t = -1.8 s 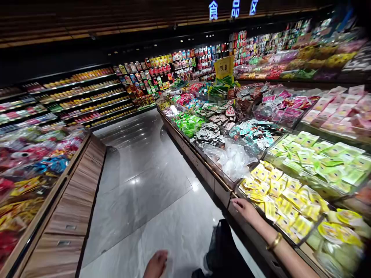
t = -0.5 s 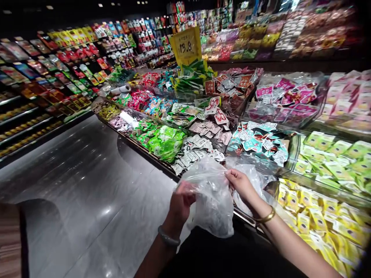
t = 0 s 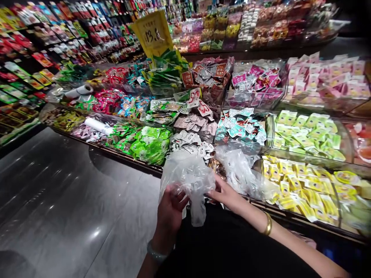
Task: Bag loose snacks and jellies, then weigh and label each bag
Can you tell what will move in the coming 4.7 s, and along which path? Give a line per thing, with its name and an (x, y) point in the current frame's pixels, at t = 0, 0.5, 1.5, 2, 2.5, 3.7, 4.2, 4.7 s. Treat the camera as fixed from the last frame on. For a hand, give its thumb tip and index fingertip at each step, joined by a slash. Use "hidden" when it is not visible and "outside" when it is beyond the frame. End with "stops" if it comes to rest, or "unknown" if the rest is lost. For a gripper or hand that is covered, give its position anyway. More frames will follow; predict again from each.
clear plastic bag: (188, 181) (220, 204) outside outside (350, 269) (351, 258) outside outside
yellow jelly packet: hidden hidden hidden hidden (295, 199) (317, 244) hidden hidden
left hand: (170, 185)/(176, 184) (182, 214)/(184, 211) outside outside outside/(319, 270) (352, 246)/(337, 234) (340, 255)/(329, 245) (348, 269)/(332, 254)
right hand: (207, 194)/(205, 171) (238, 177)/(237, 180) (325, 252)/(312, 250) (363, 256)/(350, 250) (302, 204)/(301, 207) (313, 236)/(313, 239) (333, 246)/(327, 246) (278, 195)/(275, 191)

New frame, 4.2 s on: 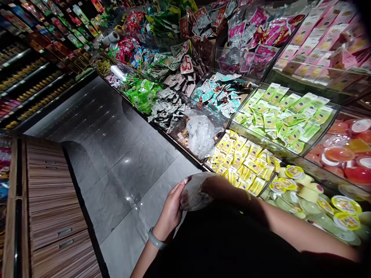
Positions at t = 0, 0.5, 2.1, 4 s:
clear plastic bag: (196, 192) (197, 195) (202, 191) (205, 192)
yellow jelly packet: hidden (213, 159) (202, 188) hidden
right hand: (199, 186)/(200, 187) (214, 162)/(216, 159) (219, 178)/(217, 178) (220, 181)/(217, 181)

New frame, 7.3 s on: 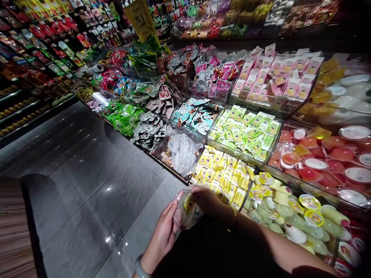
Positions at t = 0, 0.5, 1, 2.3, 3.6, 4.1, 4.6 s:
clear plastic bag: (188, 208) (196, 202) (218, 171) (212, 167) (208, 166) (213, 163) (212, 162)
yellow jelly packet: (189, 202) (199, 197) (218, 169) hidden hidden hidden hidden
green jelly packet: hidden hidden (246, 135) (216, 166) (209, 167) stops
left hand: (178, 201)/(182, 193) (181, 192)/(188, 185) (201, 164)/(204, 160) (200, 157)/(199, 155) (197, 157)/(198, 153) (198, 158)/(200, 154) (198, 157)/(201, 152)
right hand: (192, 198)/(194, 200) (203, 196)/(197, 189) (243, 131)/(243, 135) (217, 149)/(218, 156) (209, 156)/(211, 163) (219, 135)/(215, 133) (219, 129)/(224, 116)

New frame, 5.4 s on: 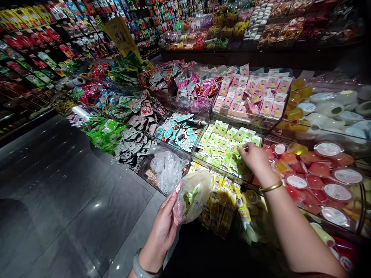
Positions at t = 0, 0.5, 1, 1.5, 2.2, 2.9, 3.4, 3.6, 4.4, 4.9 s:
green jelly packet: (246, 141) (245, 141) (195, 187) (192, 192) (188, 192) (189, 190) (190, 190) (190, 193) hidden hidden
green jelly packet: hidden hidden hidden hidden hidden hidden (213, 150) (213, 149) (190, 195) (190, 195)
right hand: (238, 148)/(242, 149) (243, 141)/(245, 138) (196, 182)/(195, 183) (211, 153)/(212, 152) (203, 149)/(203, 150) (214, 145)/(221, 141) (207, 150)/(216, 149) (209, 146)/(217, 147) (192, 196)/(192, 193) (238, 158)/(228, 159)

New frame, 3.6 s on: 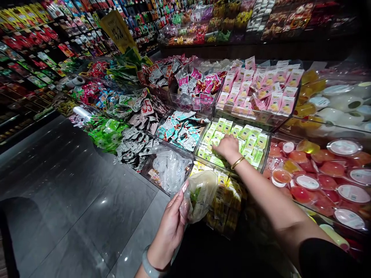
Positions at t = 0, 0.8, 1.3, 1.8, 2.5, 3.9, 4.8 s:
clear plastic bag: (199, 196) (195, 199) (199, 198) (199, 197) (201, 198) (189, 207) outside
green jelly packet: (217, 147) (195, 195) (195, 197) (196, 197) (198, 198) (188, 208) hidden
green jelly packet: hidden hidden hidden (246, 147) (249, 154) (199, 201) hidden
left hand: (185, 191)/(187, 182) (181, 191)/(183, 181) (183, 193)/(184, 183) (185, 194)/(186, 184) (186, 193)/(188, 183) (161, 208)/(168, 206) outside
right hand: (213, 144)/(222, 145) (197, 196)/(197, 193) (244, 156)/(233, 157) (247, 142)/(247, 147) (253, 156)/(253, 156) (213, 197)/(213, 201) outside

